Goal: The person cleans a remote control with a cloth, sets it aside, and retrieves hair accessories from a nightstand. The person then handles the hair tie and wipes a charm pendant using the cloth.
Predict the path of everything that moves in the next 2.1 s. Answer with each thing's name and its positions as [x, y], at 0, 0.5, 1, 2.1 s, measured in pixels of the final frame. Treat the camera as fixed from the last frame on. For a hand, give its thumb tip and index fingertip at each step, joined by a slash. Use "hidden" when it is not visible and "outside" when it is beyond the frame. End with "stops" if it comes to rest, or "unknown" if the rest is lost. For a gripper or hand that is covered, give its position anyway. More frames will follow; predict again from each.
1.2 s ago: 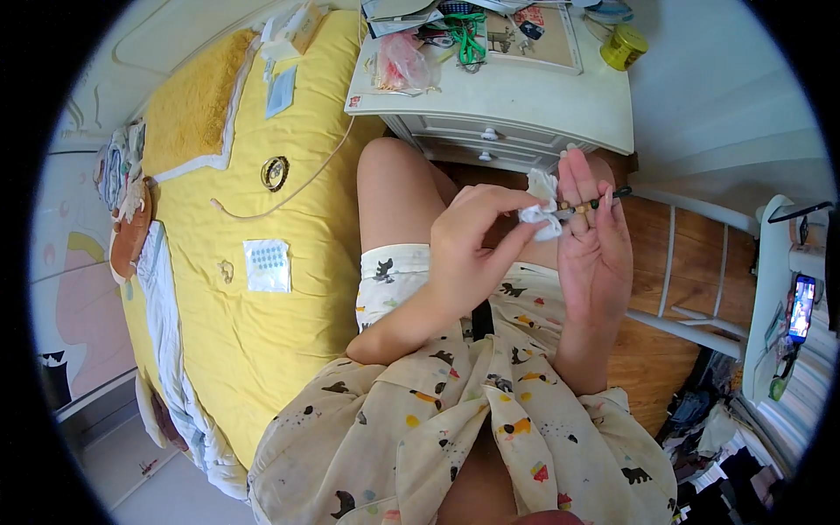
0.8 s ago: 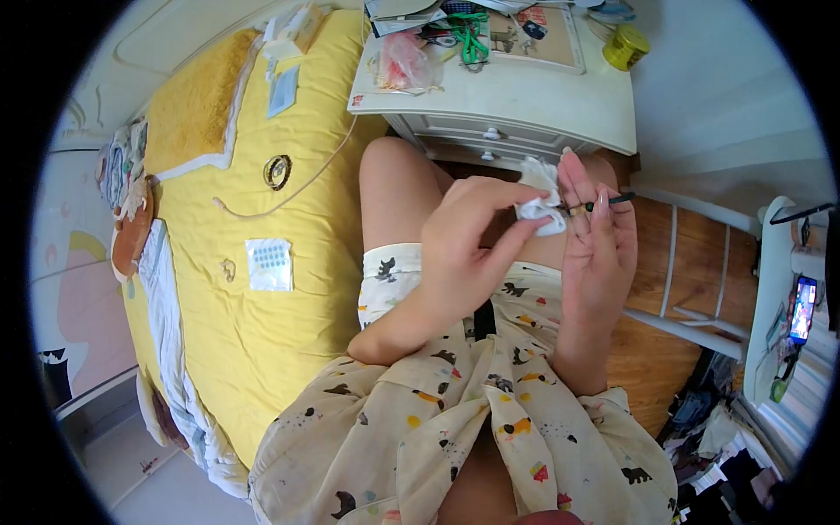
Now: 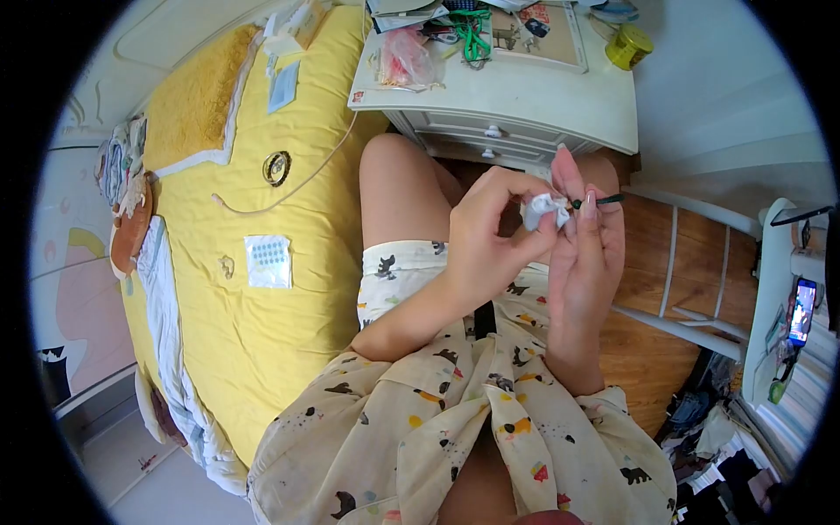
crumpled white cloth: [545, 211] [550, 211] [525, 200] [523, 200]
dark green hair tie with beads and charm: [589, 202] [593, 202] [591, 201] [617, 204]
left hand: [541, 212]/[540, 190] [547, 215]/[539, 193] [528, 208]/[521, 183] [522, 202]/[516, 182]
right hand: [596, 200]/[583, 177] [602, 202]/[588, 175] [613, 199]/[599, 173] [638, 203]/[629, 189]

